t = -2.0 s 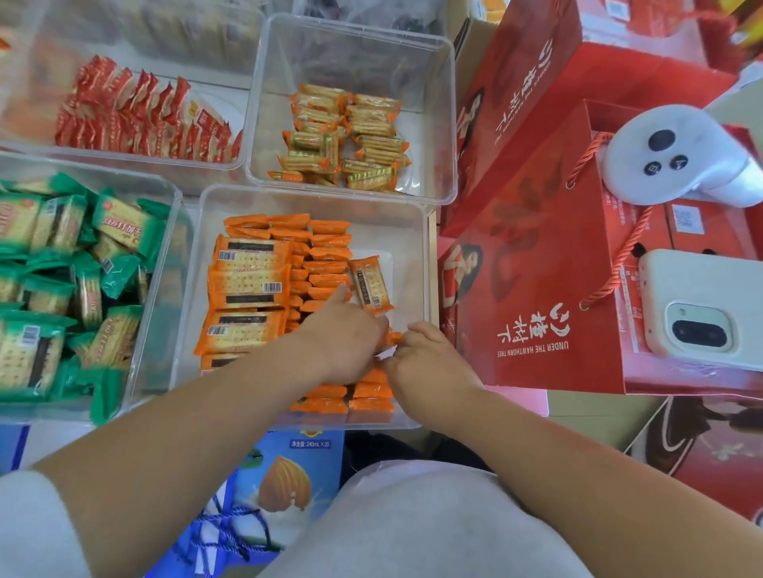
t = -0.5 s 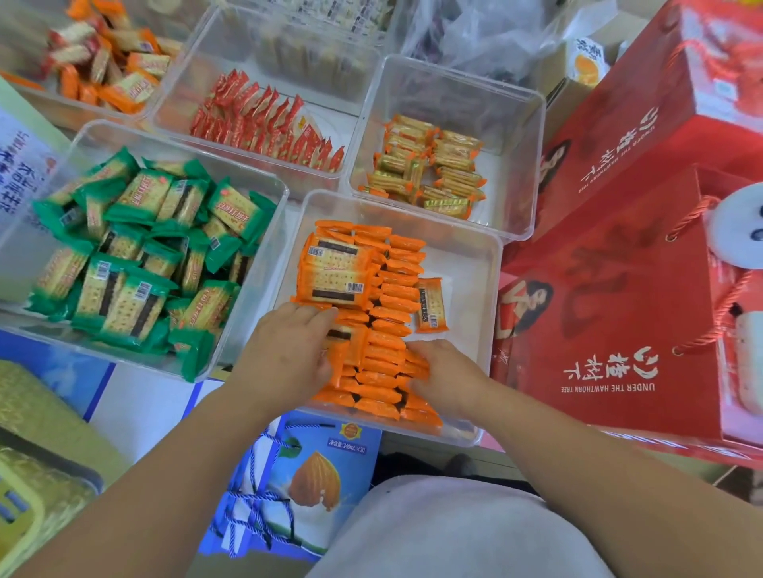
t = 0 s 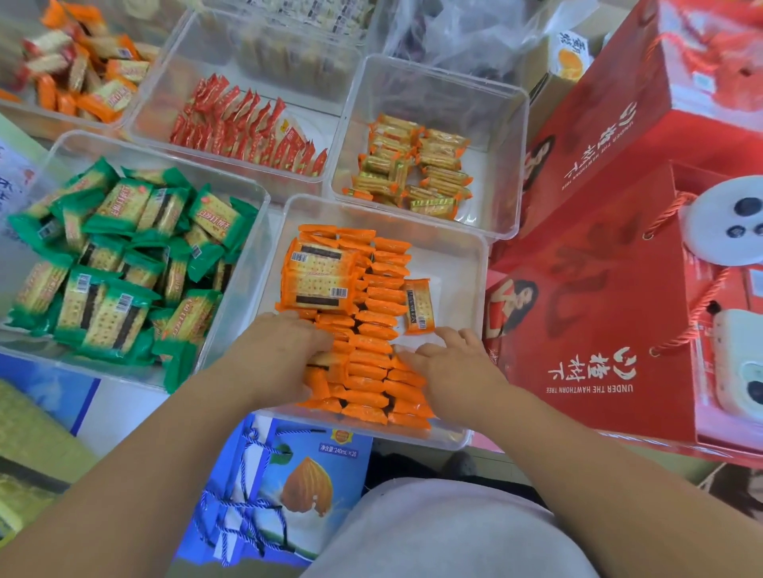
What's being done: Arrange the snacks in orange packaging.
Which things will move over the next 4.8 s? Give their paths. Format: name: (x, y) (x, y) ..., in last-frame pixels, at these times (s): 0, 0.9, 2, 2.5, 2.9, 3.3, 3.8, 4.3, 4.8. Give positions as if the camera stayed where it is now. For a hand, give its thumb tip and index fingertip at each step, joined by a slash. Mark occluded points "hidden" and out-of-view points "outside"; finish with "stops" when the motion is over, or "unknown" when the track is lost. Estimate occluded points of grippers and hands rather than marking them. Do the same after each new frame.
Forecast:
small stack of orange cracker packets: (322, 364) (448, 308) (411, 334) (415, 347) (415, 347) (415, 347) hidden hidden hidden
stack of orange cracker packets: (320, 278) (320, 278) (320, 278) (330, 279) (332, 282) (332, 286) (335, 280) (364, 235) (439, 265)
left hand: (309, 388)/(320, 358) (456, 326)/(444, 298) (376, 315)/(382, 290) (338, 307)/(331, 237) (341, 309)/(336, 238) (338, 316)/(338, 265) (342, 302)/(339, 254) (388, 257)/(366, 220) (444, 287)/(441, 258)
right hand: (431, 377)/(397, 339) (435, 383)/(412, 353) (426, 334)/(431, 327) (409, 311)/(414, 297) (412, 310)/(414, 268) (418, 304)/(415, 288) (404, 336)/(401, 312) (399, 344)/(403, 312) (391, 349)/(405, 310)

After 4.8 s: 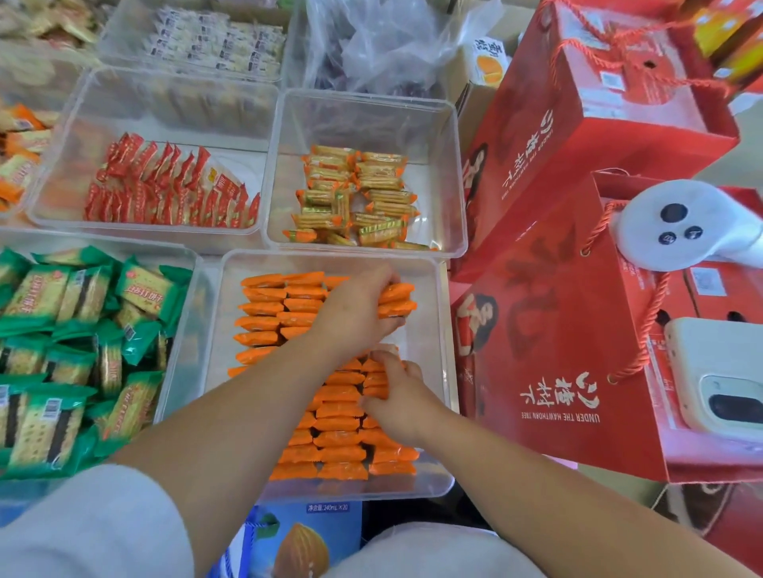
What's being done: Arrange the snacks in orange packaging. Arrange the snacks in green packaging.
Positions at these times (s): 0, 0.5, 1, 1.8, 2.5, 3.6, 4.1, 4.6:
clear bin of orange snack packets: (330, 369) (330, 369) (330, 369) (330, 369) (330, 369) (330, 369) (339, 372) (379, 375)
stack of orange cracker packets: (393, 299) (392, 344) (382, 371) (376, 361) (387, 378) stops
left hand: (403, 319)/(394, 291) (397, 343)/(405, 321) (405, 359)/(398, 358) (402, 347)/(375, 354) (345, 372)/(349, 338) (264, 432)/(223, 383) (265, 431)/(225, 371) (325, 454)/(286, 383)
right hand: (360, 395)/(370, 348) (368, 397)/(400, 360) (374, 412)/(370, 391) (377, 428)/(364, 399) (370, 410)/(347, 417) (388, 367)/(357, 403) (362, 389)/(342, 405) (411, 386)/(432, 374)

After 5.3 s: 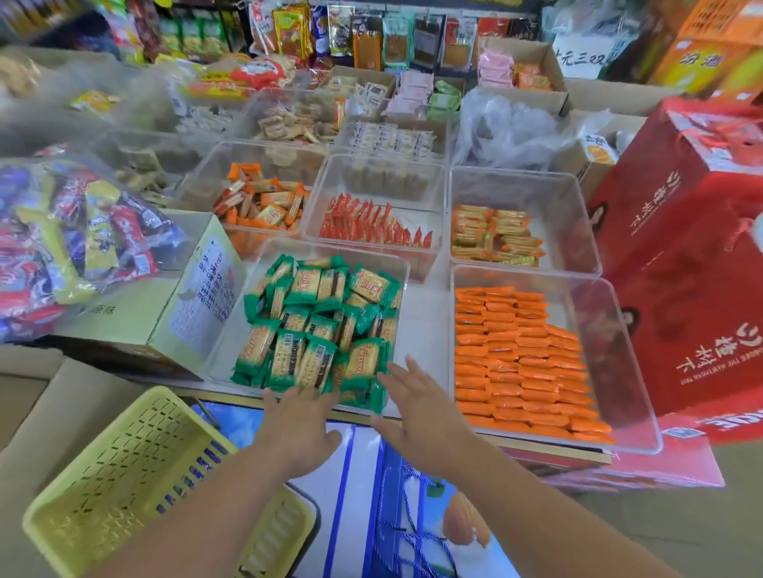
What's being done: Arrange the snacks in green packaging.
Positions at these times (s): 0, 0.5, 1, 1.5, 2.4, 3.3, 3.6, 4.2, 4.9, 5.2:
clear bin of green snack packets: (316, 324) (368, 332) (368, 323) stops
bunch of green cracker packets: (296, 361) (296, 361) (296, 361) (355, 371) (352, 378) (366, 369) (352, 360) (335, 386) stops
green cracker packet: (362, 362) (362, 362) (362, 362) (362, 362) hidden (391, 360) (394, 357) (384, 372) (385, 363) (389, 362)
left hand: (337, 423)/(336, 389) (401, 440)/(401, 401) (339, 375)/(318, 343) (355, 358)/(310, 339) (364, 345)/(344, 347) (364, 368)/(371, 361) (360, 362)/(354, 349) (306, 380)/(321, 365) (337, 390)/(339, 364) (346, 397)/(348, 365)
right hand: (371, 413)/(379, 366) (420, 417)/(426, 371) (411, 404)/(427, 378) (434, 358)/(441, 343) (377, 376)/(391, 341) (373, 383)/(371, 336) (372, 384)/(381, 332) (390, 379)/(387, 350) (384, 360)/(386, 336) (391, 360)/(391, 340)

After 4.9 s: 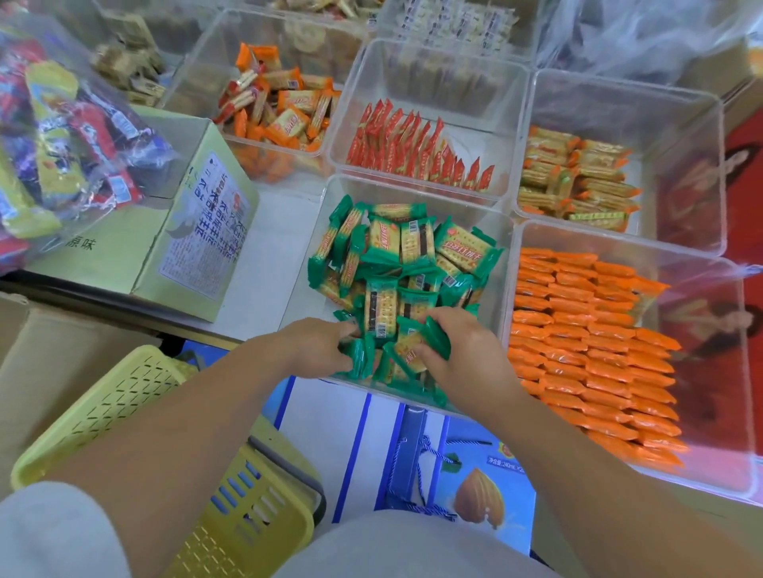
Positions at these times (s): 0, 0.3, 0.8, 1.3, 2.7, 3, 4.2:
bunch of green cracker packets: (354, 354) (360, 355) (342, 343) (345, 353) (323, 361) (313, 356) (320, 356)
green cracker packet: (416, 348) (419, 348) (428, 350) (394, 323) (325, 335) (321, 329) (324, 320)
left hand: (355, 362)/(359, 327) (364, 371)/(369, 329) (365, 331)/(355, 312) (342, 355)/(342, 332) (306, 305)/(304, 294) (301, 306)/(305, 292) (308, 312)/(291, 265)
right hand: (415, 344)/(420, 313) (424, 346)/(427, 319) (435, 347)/(439, 317) (402, 321)/(401, 285) (319, 336)/(329, 321) (324, 320)/(329, 315) (374, 333)/(340, 309)

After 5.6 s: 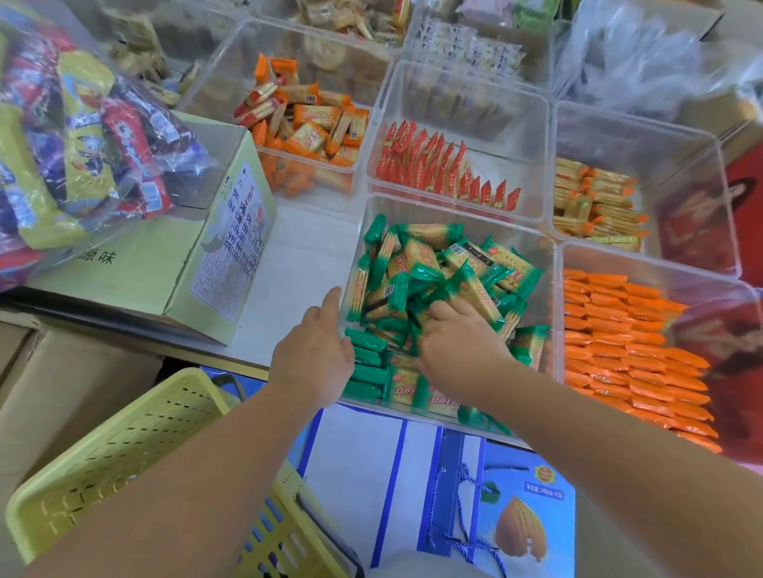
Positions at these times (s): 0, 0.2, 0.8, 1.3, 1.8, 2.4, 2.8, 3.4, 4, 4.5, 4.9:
green cracker packet: hidden hidden (379, 311) (379, 317) (382, 315) (385, 323) (387, 324) (410, 328) (423, 333) (420, 331) (413, 330)
left hand: (343, 330)/(332, 282) (344, 328)/(331, 281) (345, 330)/(331, 283) (345, 329)/(331, 282) (345, 330)/(332, 282) (346, 330)/(332, 281) (346, 330)/(332, 281) (364, 340)/(375, 299) (365, 303)/(365, 292) (385, 338)/(364, 327) (379, 349)/(370, 322)
right hand: (416, 363)/(437, 359) (384, 289)/(396, 276) (385, 319)/(393, 315) (369, 322)/(386, 297) (365, 320)/(389, 289) (375, 328)/(378, 296) (378, 332)/(382, 298) (406, 350)/(401, 313) (417, 353)/(414, 314) (417, 339)/(415, 299) (413, 342)/(411, 289)

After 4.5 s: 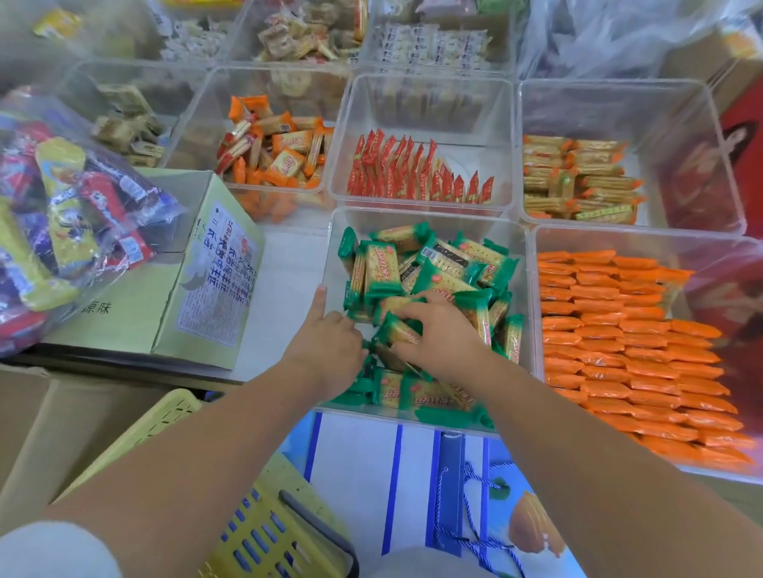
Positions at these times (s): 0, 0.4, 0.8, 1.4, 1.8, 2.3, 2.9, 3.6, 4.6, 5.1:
green cracker packet: (397, 336) (391, 336) (375, 336) (394, 319) (378, 280) (366, 316) hidden hidden hidden hidden
handful of green cracker packets: hidden hidden (361, 270) (361, 270) (361, 270) (361, 270) (361, 270) (361, 270) (356, 275) (398, 226)
left hand: (365, 347)/(349, 338) (360, 358)/(353, 333) (359, 362)/(354, 323) (369, 361)/(359, 319) (368, 361)/(356, 334) (357, 362)/(345, 305) (362, 358)/(347, 307) (367, 366)/(349, 295) (366, 363)/(356, 304) (364, 366)/(356, 306)
right hand: (394, 344)/(390, 305) (392, 348)/(384, 297) (380, 353)/(350, 308) (395, 333)/(405, 319) (375, 286)/(376, 258) (360, 331)/(352, 311) (396, 287)/(401, 295) (372, 299)/(374, 301) (373, 291)/(343, 267) (396, 257)/(403, 202)

